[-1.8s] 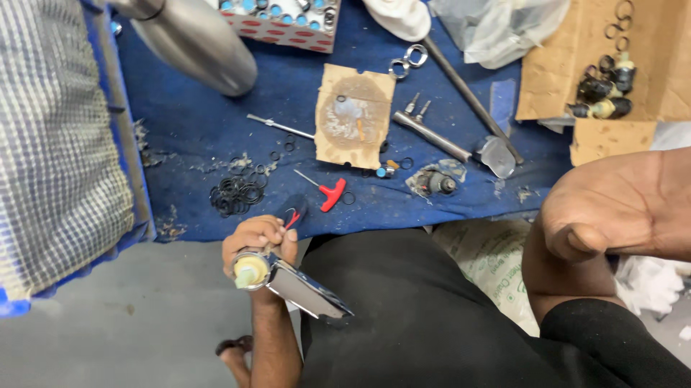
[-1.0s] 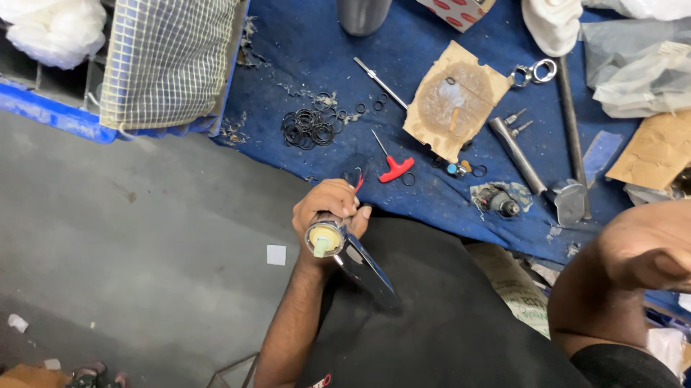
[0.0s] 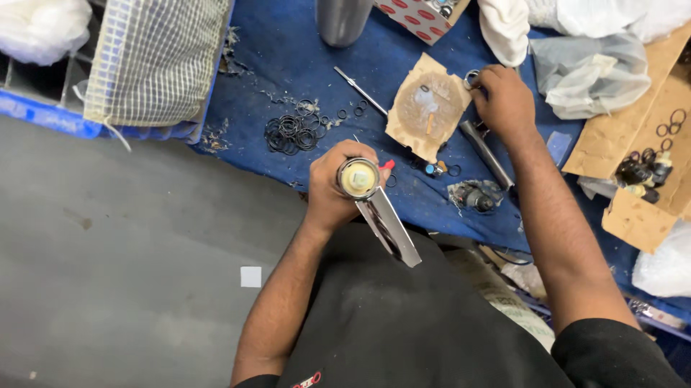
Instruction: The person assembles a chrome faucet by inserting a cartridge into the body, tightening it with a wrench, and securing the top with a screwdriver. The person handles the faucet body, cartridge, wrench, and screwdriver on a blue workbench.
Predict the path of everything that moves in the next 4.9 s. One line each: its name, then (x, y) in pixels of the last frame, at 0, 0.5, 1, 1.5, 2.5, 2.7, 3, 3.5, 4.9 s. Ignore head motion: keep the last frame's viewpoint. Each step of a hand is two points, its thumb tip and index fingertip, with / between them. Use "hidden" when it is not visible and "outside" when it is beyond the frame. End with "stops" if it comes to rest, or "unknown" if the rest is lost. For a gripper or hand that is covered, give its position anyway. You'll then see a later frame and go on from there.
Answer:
chrome faucet body: (365, 192) (382, 179) (385, 190) (385, 184) (408, 169) (410, 175) (411, 172) (410, 172) (400, 175)
chrome retaining nut: (473, 80) (472, 153) (371, 178) (369, 174) (404, 153) (400, 169) (401, 165) (402, 163) (392, 161)
left hand: (390, 170)/(369, 161) (397, 168)/(381, 146) (397, 177)/(387, 150) (402, 174)/(389, 149) (425, 169)/(421, 137) (424, 164)/(409, 142) (427, 165)/(412, 141) (426, 166)/(410, 137) (419, 164)/(401, 138)
right hand: (478, 91)/(481, 83) (482, 165)/(487, 122) (378, 195)/(365, 154) (363, 203)/(374, 149) (405, 172)/(410, 138) (403, 198)/(411, 140) (404, 195)/(420, 143) (404, 193)/(418, 145) (395, 180)/(417, 133)

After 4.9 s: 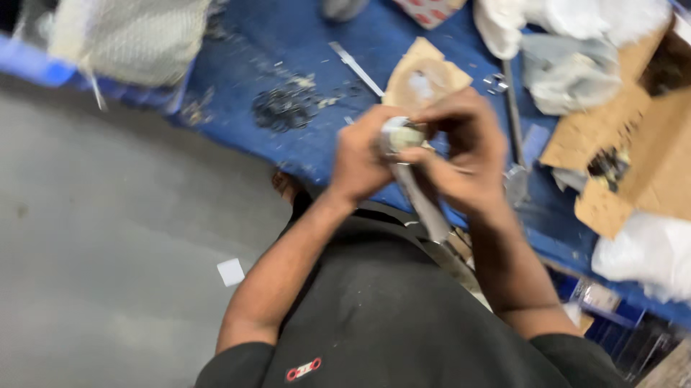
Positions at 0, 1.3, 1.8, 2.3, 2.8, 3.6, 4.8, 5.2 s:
chrome faucet body: (399, 156) (380, 183) (383, 172) (383, 170) (387, 178) (394, 176) (401, 160) (399, 160)
chrome retaining nut: (403, 136) (394, 200) (405, 185) (407, 182) (410, 189) (419, 184) (454, 174) (452, 176)
steel wrench with tubular handle: hidden (500, 170) (444, 162) (442, 163) (460, 167) (507, 174) (518, 134) (517, 131)
left hand: (418, 146)/(403, 118) (378, 183)/(364, 154) (388, 166)/(357, 156) (388, 162)/(356, 157) (398, 167)/(366, 158) (407, 164)/(379, 141) (432, 185)/(436, 222) (430, 191)/(445, 216)
right hand: (403, 157)/(429, 108) (466, 173)/(461, 166) (439, 164)/(421, 171) (446, 161)/(420, 165) (462, 166)/(434, 177) (479, 192)/(494, 168) (476, 149)/(489, 149) (468, 153)/(490, 143)

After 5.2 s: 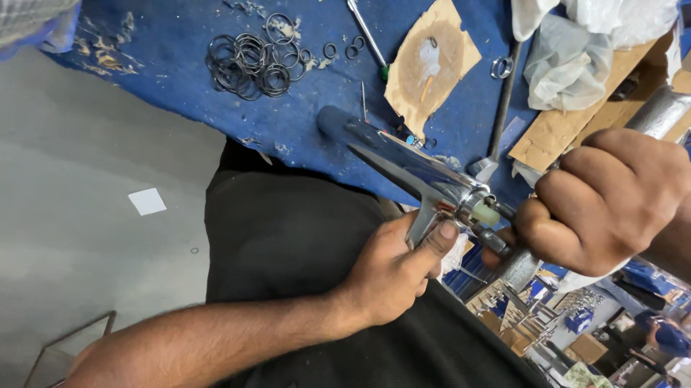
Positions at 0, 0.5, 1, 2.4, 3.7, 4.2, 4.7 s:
chrome faucet body: (408, 167) (404, 147) (456, 183) (252, 270) (276, 241) (320, 286) (296, 296)
chrome retaining nut: (475, 207) (475, 178) (492, 178) hidden hidden hidden hidden
steel wrench with tubular handle: (588, 189) (585, 154) (525, 112) (485, 141) stops
red T-handle screwdriver: (364, 106) (364, 106) (364, 106) (364, 106) (415, 153) (362, 193) (355, 187)
left hand: (449, 227)/(451, 247) (450, 205)/(445, 231) (405, 198)/(431, 189) (292, 157)/(303, 164) (329, 240)/(321, 231) (336, 237)/(323, 232) (339, 238)/(323, 233)
right hand: (514, 195)/(552, 195) (503, 171)/(530, 164) (513, 108)/(531, 116) (384, 177)/(391, 160) (386, 174)/(390, 160) (345, 213)/(344, 191) (339, 208)/(337, 187)

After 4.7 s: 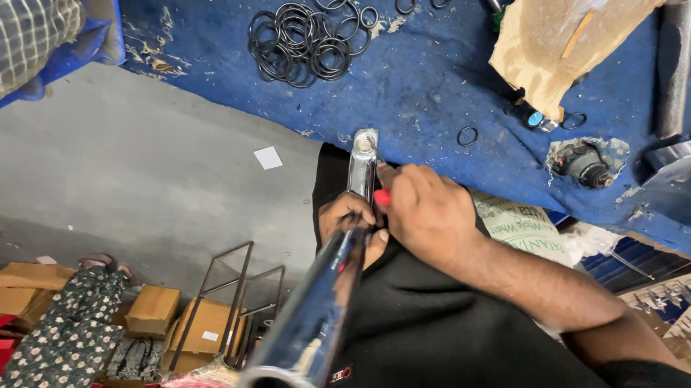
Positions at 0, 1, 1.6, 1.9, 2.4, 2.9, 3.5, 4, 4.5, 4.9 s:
chrome faucet body: (327, 286) (291, 275) (268, 290) (244, 262) (229, 239) (272, 276) (332, 267) (334, 267) (337, 281) (245, 248)
red T-handle screwdriver: (383, 194) (402, 202) (425, 177) (438, 167) (434, 125) (423, 119) (409, 196) (395, 191) (399, 201) (433, 183)
left hand: (388, 227)/(368, 219) (376, 232)/(362, 221) (374, 245)/(361, 234) (345, 243)/(336, 233) (334, 237)/(327, 228) (353, 231)/(339, 222) (373, 216)/(358, 212) (386, 200)/(368, 204) (384, 210)/(372, 213) (351, 219)/(338, 217)
right hand: (389, 194)/(388, 169) (401, 192)/(402, 186) (408, 173)/(423, 171) (415, 165)/(436, 167) (405, 142)/(430, 134) (400, 141)/(421, 135) (402, 172)/(399, 148) (395, 170)/(394, 145) (402, 178)/(398, 150) (405, 166)/(404, 159)

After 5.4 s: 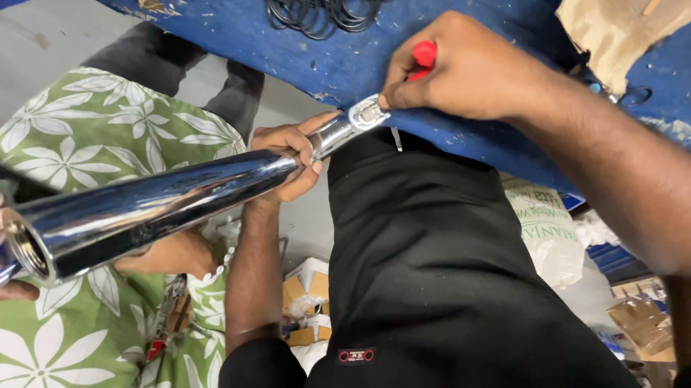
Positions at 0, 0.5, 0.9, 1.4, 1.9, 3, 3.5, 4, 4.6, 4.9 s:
chrome faucet body: (205, 192) (356, 258) (438, 215) (438, 212) (436, 233) (204, 206) (231, 231) (259, 225) (250, 223) (245, 227)
red T-handle screwdriver: (421, 63) (389, 114) (433, 129) (393, 150) (391, 156) (429, 81) (393, 130) (396, 124) (393, 139) (403, 136)
left hand: (320, 163)/(306, 158) (342, 175)/(332, 178) (354, 151)/(355, 160) (354, 140)/(345, 156) (363, 161)/(357, 162) (332, 155)/(316, 152) (338, 153)/(320, 149) (342, 155)/(325, 151) (344, 158)/(325, 164) (342, 160)/(326, 158)
right hand: (391, 105)/(389, 98) (404, 127)/(409, 118) (400, 111)/(407, 108) (391, 123)/(390, 98) (396, 125)/(390, 93) (386, 82)/(381, 76) (377, 86)/(386, 73) (386, 77)/(393, 64) (384, 92)/(388, 73) (385, 92)/(392, 80)

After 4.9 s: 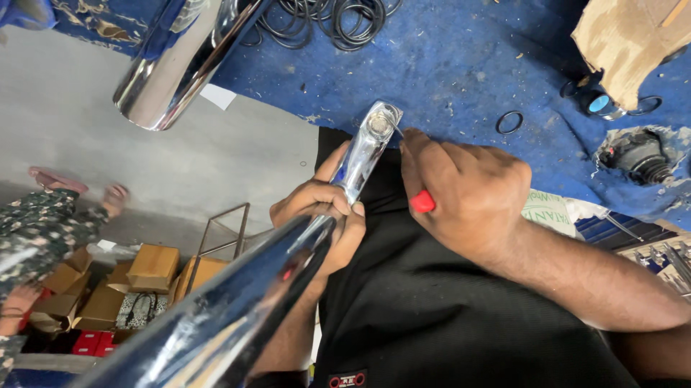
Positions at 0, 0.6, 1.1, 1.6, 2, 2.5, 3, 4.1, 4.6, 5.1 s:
chrome faucet body: (257, 282) (223, 252) (209, 238) (211, 234) (215, 241) (219, 243) (226, 256) (265, 271) (258, 259) (372, 284)
red T-handle screwdriver: (421, 197) (459, 142) (456, 166) (411, 206) (393, 173) (430, 171) (398, 194) (451, 150) (479, 51) (416, 122)
left hand: (357, 208)/(340, 209) (340, 199)/(325, 198) (342, 196)/(322, 192) (343, 194)/(322, 192) (344, 186)/(326, 186) (347, 187)/(328, 186) (348, 185)/(330, 185) (365, 189)/(344, 190) (364, 199)/(340, 199) (361, 196)/(352, 202)
right hand: (404, 148)/(412, 139) (419, 136)/(415, 128) (416, 154)/(416, 147) (399, 157)/(405, 147) (409, 135)/(405, 106) (399, 146)/(407, 142) (397, 146)/(406, 134) (413, 128)/(420, 124) (422, 111)/(426, 115) (423, 137)/(428, 126)

